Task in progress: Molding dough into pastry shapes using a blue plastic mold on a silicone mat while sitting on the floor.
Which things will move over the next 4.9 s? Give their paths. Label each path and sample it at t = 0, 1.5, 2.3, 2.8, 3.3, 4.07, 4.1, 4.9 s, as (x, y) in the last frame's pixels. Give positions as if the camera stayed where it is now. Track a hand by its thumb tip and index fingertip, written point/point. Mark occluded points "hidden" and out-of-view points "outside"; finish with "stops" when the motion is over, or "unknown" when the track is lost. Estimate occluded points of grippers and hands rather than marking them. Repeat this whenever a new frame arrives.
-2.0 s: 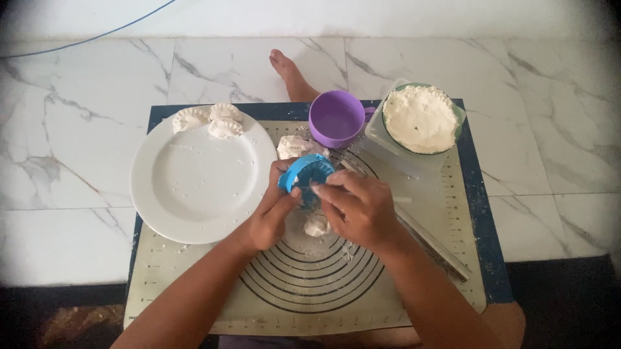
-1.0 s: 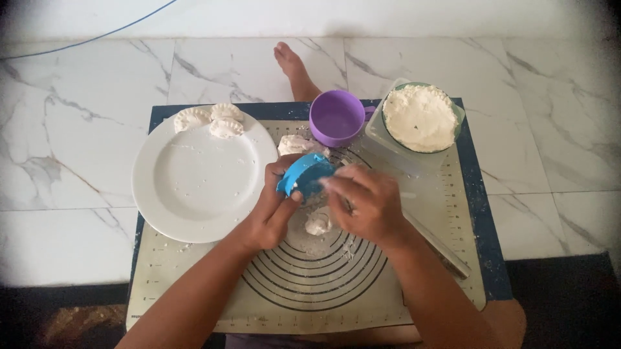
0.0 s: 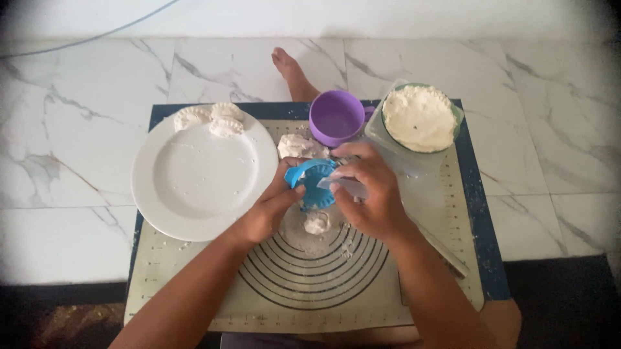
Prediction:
blue plastic pastry mold: (313, 183) (285, 164) (289, 164) (287, 162) (284, 164) (293, 166) (293, 167) (306, 185)
clear plastic spatula: (353, 186) (351, 189) (353, 188) (352, 199) (356, 182) (344, 182) (344, 183) (347, 193)
left hand: (300, 187)/(302, 170) (285, 156)/(275, 145) (290, 157)/(279, 142) (291, 160)/(273, 143) (291, 161)/(284, 150) (298, 161)/(292, 154) (298, 161)/(292, 154) (312, 181)/(307, 179)
right hand: (331, 182)/(334, 179) (326, 185)/(324, 178) (330, 183)/(332, 195) (326, 199)/(328, 192) (334, 182)/(321, 162) (333, 176)/(329, 162) (332, 177)/(329, 165) (329, 185)/(327, 176)

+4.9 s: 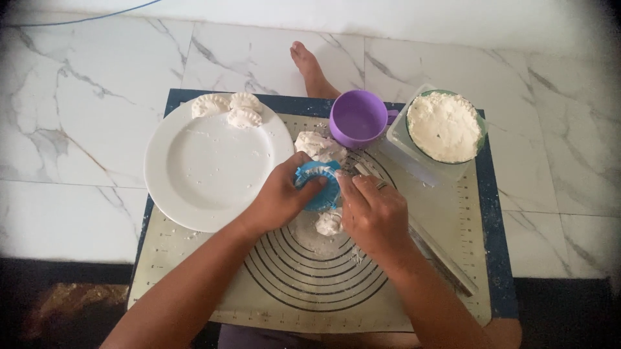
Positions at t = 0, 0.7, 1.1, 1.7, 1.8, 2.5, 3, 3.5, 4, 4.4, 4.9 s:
blue plastic pastry mold: (318, 184) (319, 194) (316, 176) (315, 179) (313, 175) (314, 169) (320, 169) (328, 168) (331, 168) stops
clear plastic spatula: (360, 196) (354, 197) (359, 189) (358, 191) (358, 190) (377, 201) (371, 182) (368, 183) (369, 185) (366, 189) (366, 192)
left hand: (326, 181)/(320, 178) (323, 190)/(321, 183) (320, 174)/(319, 164) (317, 177)/(320, 168) (312, 172)/(316, 163) (314, 180)/(318, 160) (317, 176)/(321, 160) (323, 183)/(330, 161) stops
right hand: (342, 186)/(340, 177) (341, 185)/(334, 180) (345, 175)/(344, 169) (344, 179)/(340, 174) (345, 177)/(342, 173) (344, 192)/(338, 182) (359, 180)/(359, 172) (354, 175)/(354, 164) (358, 175)/(356, 165) (353, 174)/(350, 168) (350, 177)/(350, 169)

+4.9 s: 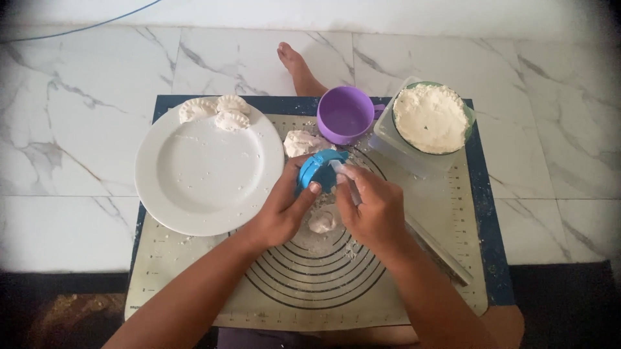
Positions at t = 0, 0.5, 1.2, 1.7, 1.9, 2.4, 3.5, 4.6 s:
blue plastic pastry mold: (322, 171) (323, 171) (314, 180) (312, 189) (314, 187) (319, 183) (324, 180) (329, 173)
clear plastic spatula: (354, 190) (353, 192) (354, 187) (350, 190) (350, 188) (351, 191) (351, 194) (350, 209)
left hand: (310, 185)/(320, 161) (313, 183)/(324, 156) (295, 162)/(316, 161) (298, 163)/(310, 186) (292, 159)/(309, 180) (298, 166)/(325, 160) (300, 170)/(328, 162) (304, 177)/(325, 156)
right hand: (337, 176)/(337, 168) (336, 174)/(336, 168) (339, 173)/(340, 165) (335, 178)/(329, 173) (340, 178)/(337, 170) (333, 177)/(338, 172) (336, 177)/(336, 177) (331, 178)/(331, 184)

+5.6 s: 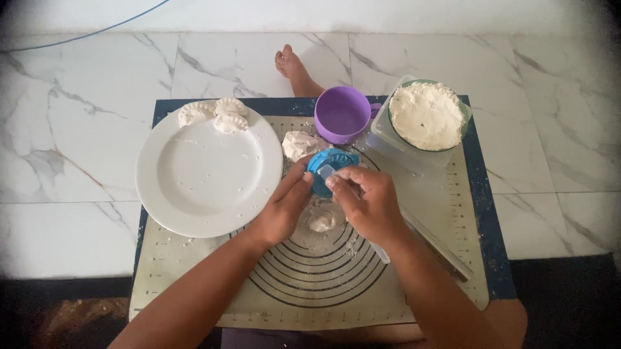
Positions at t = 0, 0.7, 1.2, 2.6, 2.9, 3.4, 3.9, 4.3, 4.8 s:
blue plastic pastry mold: (332, 172) (330, 169) (324, 165) (324, 168) (325, 169) (320, 167) (319, 168) (315, 166) (286, 157)
clear plastic spatula: (354, 213) (355, 217) (343, 210) (364, 188) (365, 186) (360, 189) hidden hidden hidden
left hand: (305, 174)/(327, 151) (303, 171)/(324, 148) (297, 173)/(316, 151) (301, 181)/(324, 153) (301, 180)/(323, 155) (295, 177)/(318, 151) (298, 185)/(321, 157) (294, 186)/(313, 157) (256, 163)/(280, 138)
right hand: (334, 181)/(330, 190) (331, 184)/(328, 194) (321, 188)/(323, 194) (346, 168)/(348, 167) (348, 168)/(351, 167) (347, 171)/(346, 168) (333, 188)/(333, 188) (344, 198)/(340, 193) (351, 204)/(352, 195)

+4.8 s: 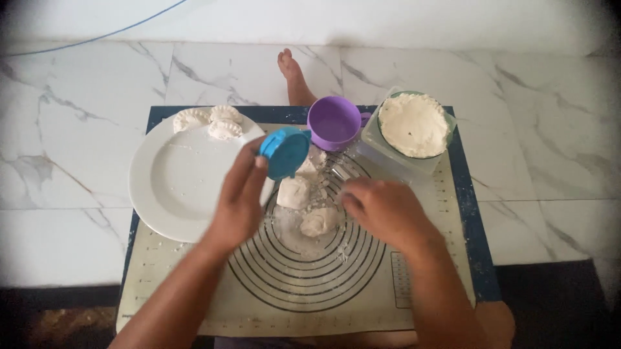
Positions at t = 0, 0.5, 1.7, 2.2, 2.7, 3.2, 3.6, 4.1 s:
blue plastic pastry mold: (284, 153) (244, 265) (237, 272) stops
clear plastic spatula: hidden (446, 211) (447, 224) stops
small dough ball: (319, 222) (319, 222) (331, 202) (329, 201) (332, 204) (329, 210) (330, 223) (347, 210)
left hand: (255, 159)/(278, 136) (228, 235)/(244, 229) (203, 260)/(216, 243) (247, 162)/(246, 151) (264, 144)/(267, 137) (268, 148)/(271, 140) (271, 150)/(272, 142) (275, 149)/(276, 141)
right hand: (347, 201)/(348, 193) (407, 199)/(409, 183) (336, 212)/(334, 189) (329, 205)/(331, 184) (329, 212)/(339, 184) (317, 217)/(333, 191) (318, 227)/(329, 201) (346, 223)/(352, 190)

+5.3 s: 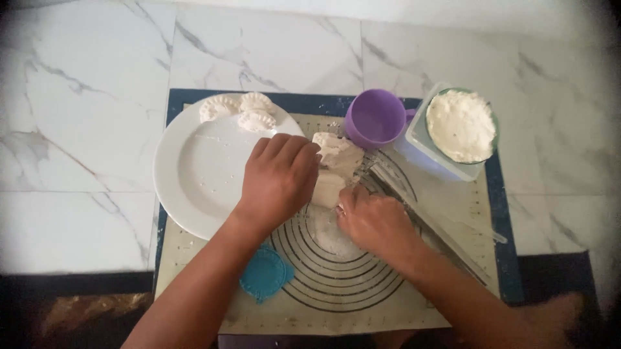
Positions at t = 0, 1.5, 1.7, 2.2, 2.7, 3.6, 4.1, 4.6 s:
small dough ball: (347, 207) (358, 202) (358, 200) (361, 202) (380, 198) (380, 207) (378, 207) (391, 206)
right hand: (343, 204)/(354, 198) (346, 209)/(358, 186) (350, 207)/(362, 186) (355, 200)/(360, 184) (390, 184)/(368, 171) (396, 181)/(384, 188) (380, 192)/(369, 180) (400, 192)/(377, 179)

